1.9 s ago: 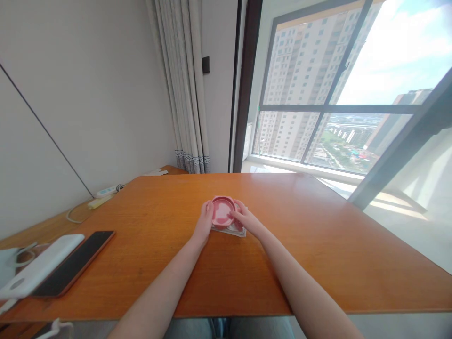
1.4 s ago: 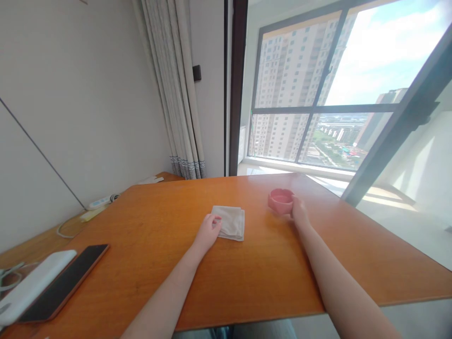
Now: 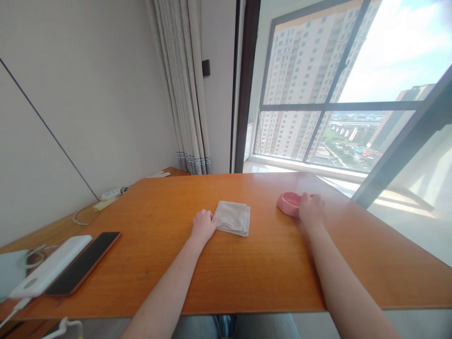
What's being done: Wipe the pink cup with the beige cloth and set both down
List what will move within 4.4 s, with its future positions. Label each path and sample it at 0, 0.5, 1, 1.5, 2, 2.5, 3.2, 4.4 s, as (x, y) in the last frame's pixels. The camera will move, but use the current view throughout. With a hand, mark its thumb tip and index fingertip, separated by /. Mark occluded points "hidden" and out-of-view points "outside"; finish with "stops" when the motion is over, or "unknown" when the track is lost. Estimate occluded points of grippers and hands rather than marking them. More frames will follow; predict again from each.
beige cloth: (233, 218) (241, 224) (311, 234) (319, 240) stops
left hand: (217, 218)/(213, 221) (234, 234)/(229, 234) (238, 239)/(237, 236) (228, 227)/(232, 224) (227, 233)/(230, 231) (227, 233)/(229, 231) (227, 234)/(229, 231) (230, 229)/(230, 228)
right hand: (302, 196)/(304, 197) (252, 221)/(252, 220) (326, 234)/(325, 223) (226, 226)/(216, 216) (224, 230)/(215, 224) (224, 230)/(215, 224) (224, 230)/(215, 224) (280, 204)/(285, 203)

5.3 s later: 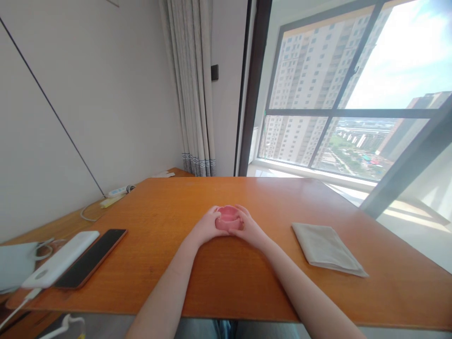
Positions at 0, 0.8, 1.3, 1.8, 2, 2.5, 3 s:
pink faceted cup: (227, 218) (153, 210) (146, 211) stops
beige cloth: (327, 249) (327, 249) (327, 249) (305, 243) (258, 231) (202, 221) (119, 248)
left hand: (231, 233)/(226, 222) (160, 214)/(151, 217) (154, 209)/(134, 201) (187, 214)/(190, 207) (215, 224)/(220, 222) (196, 221)/(198, 214) (131, 250)/(136, 240)
right hand: (232, 230)/(233, 220) (238, 222)/(237, 209) (258, 221)/(256, 216) (313, 234)/(313, 232) (263, 217)/(264, 216) (228, 209)/(221, 221) (223, 219)/(223, 225)

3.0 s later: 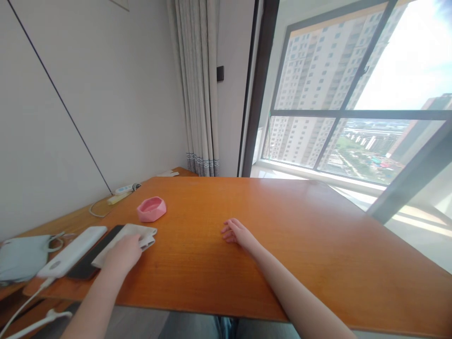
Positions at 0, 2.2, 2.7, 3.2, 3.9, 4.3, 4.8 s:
beige cloth: (127, 243) (146, 245) stops
right hand: (226, 219)/(226, 225) (224, 228)/(224, 231) (223, 228)/(224, 232) (224, 227)/(224, 232) (237, 233)/(227, 223) stops

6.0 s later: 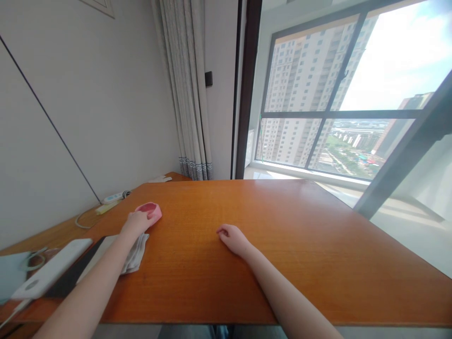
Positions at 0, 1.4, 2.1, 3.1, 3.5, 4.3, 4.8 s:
pink faceted cup: (149, 213) (223, 216) (222, 218) hidden hidden (217, 219) (218, 213)
beige cloth: (120, 254) (120, 254) (122, 253) (227, 212) (225, 219) (233, 210) (227, 212)
left hand: (156, 216)/(149, 221) (227, 231)/(225, 225) (113, 241)/(108, 243) (220, 200)/(218, 199) (218, 205)/(218, 204) (208, 202)/(210, 207) (215, 213)/(214, 211)
right hand: (222, 235)/(216, 235) (231, 215)/(230, 209) (233, 213)/(239, 205) unknown

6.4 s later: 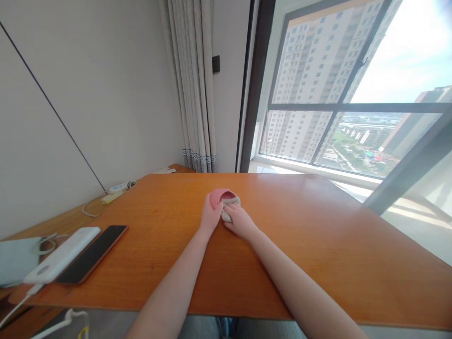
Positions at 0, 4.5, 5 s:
pink faceted cup: (222, 199) (228, 203) (229, 206)
right hand: (226, 221)/(222, 215) (234, 217)/(229, 215) (236, 216)/(230, 215)

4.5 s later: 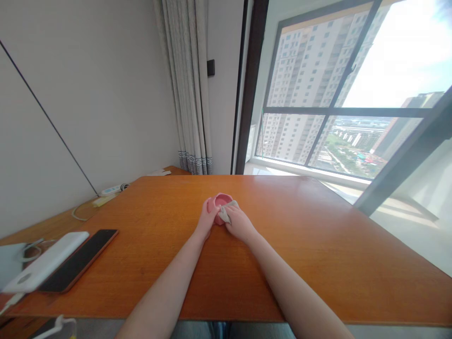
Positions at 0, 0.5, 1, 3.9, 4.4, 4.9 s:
pink faceted cup: (222, 204) (223, 207) (224, 210) (232, 216) (232, 215) (222, 210)
beige cloth: (227, 211) (230, 207) (239, 200) hidden (242, 204) (236, 200)
right hand: (228, 219)/(223, 217) (230, 217)/(224, 217) (241, 207)/(236, 195) unknown

